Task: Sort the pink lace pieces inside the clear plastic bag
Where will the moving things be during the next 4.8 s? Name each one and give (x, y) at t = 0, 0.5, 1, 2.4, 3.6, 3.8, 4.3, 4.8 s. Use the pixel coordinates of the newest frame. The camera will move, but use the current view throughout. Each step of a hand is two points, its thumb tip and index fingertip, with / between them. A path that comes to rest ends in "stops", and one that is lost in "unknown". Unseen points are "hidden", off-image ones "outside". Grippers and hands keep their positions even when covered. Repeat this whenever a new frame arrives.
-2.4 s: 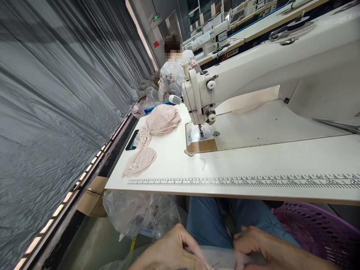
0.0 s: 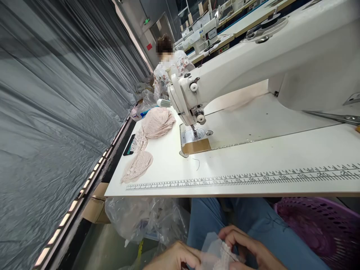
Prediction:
clear plastic bag with pink lace pieces: (217, 255) (219, 257) (221, 256) (217, 264) (217, 260) (214, 259) (217, 260) (223, 260)
left hand: outside outside outside outside outside outside/(199, 259) outside outside

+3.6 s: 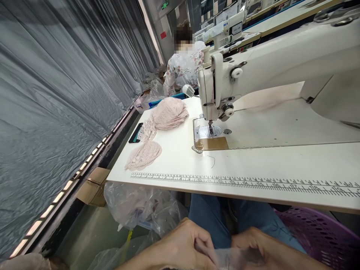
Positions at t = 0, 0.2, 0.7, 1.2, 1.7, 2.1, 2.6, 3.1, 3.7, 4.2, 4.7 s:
clear plastic bag with pink lace pieces: (228, 260) (225, 260) (227, 260) (234, 261) (224, 263) (234, 267) (229, 263) (228, 263) (225, 261) (225, 261) (225, 257)
left hand: outside/(211, 269) outside/(206, 257) outside outside outside outside outside outside outside/(225, 255) outside/(223, 259) outside/(212, 249)
right hand: outside (231, 269)/outside outside outside outside outside outside outside outside outside (240, 268)/(253, 268)

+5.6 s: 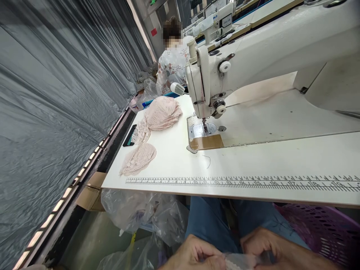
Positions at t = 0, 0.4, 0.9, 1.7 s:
clear plastic bag with pink lace pieces: (237, 262) (234, 262) (231, 261) outside
left hand: (230, 264)/outside outside outside outside

